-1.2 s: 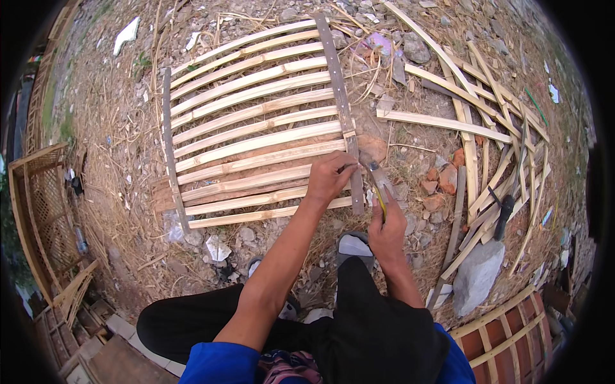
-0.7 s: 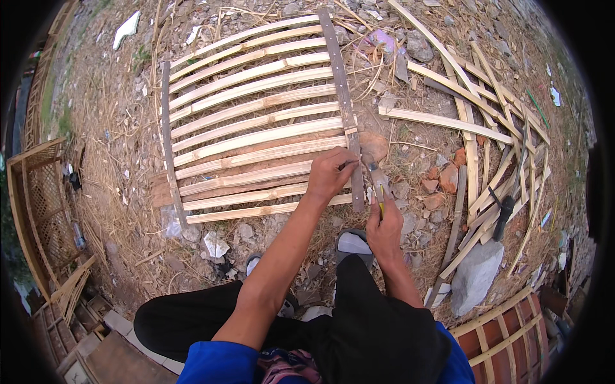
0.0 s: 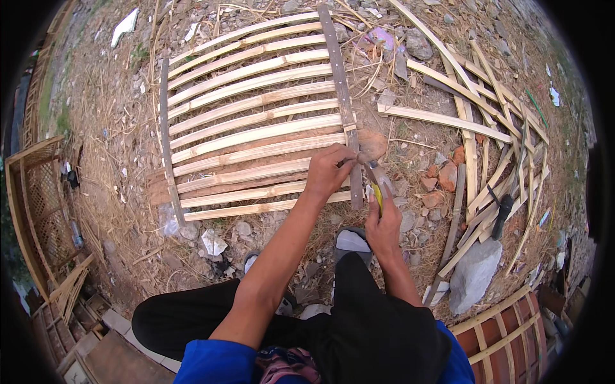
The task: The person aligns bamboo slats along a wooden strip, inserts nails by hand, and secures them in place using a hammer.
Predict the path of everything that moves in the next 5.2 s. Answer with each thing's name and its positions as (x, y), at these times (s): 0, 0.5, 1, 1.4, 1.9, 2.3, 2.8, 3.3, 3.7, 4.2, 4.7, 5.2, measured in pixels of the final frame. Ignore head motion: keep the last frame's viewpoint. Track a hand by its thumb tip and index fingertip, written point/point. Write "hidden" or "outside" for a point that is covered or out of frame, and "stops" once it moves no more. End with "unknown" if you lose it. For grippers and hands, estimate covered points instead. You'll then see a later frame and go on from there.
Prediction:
claw hammer with yellow and black handle: (378, 195) (399, 193) (398, 194) (398, 194) (398, 194) (398, 195) (413, 203) (390, 200) (387, 196) (394, 196) (396, 202) (430, 224)
left hand: (354, 163)/(354, 158) (359, 164)/(356, 148) (362, 169)/(357, 141) (358, 179)/(349, 123) (357, 187)/(349, 120) (355, 190)/(349, 117) unknown
right hand: (375, 203)/(380, 190) (391, 200)/(408, 182) (354, 197)/(362, 179) (353, 198)/(359, 179) (367, 205)/(376, 189) (392, 219)/(405, 201) (402, 217)/(406, 210) (386, 211)/(393, 199) (392, 208)/(397, 208) (391, 208)/(397, 202) (390, 215)/(396, 212) (401, 220)/(407, 208)

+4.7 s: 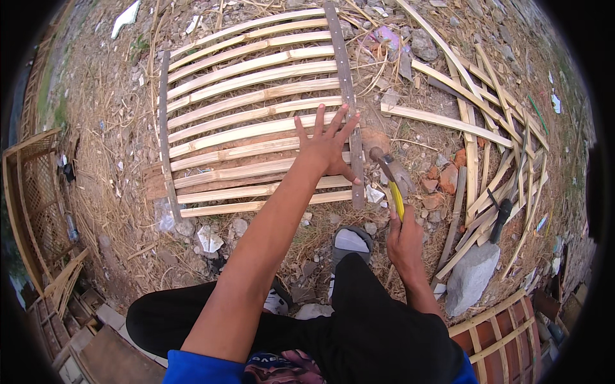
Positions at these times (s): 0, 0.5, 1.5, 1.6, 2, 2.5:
claw hammer with yellow and black handle: (398, 202) (433, 225) (406, 187) (408, 199) (408, 213) (399, 205)
right hand: (391, 214)/(397, 211) (403, 219)/(410, 208) (401, 207)/(406, 205) (401, 212)/(407, 209) (395, 219)/(402, 214) (393, 209)/(400, 205)

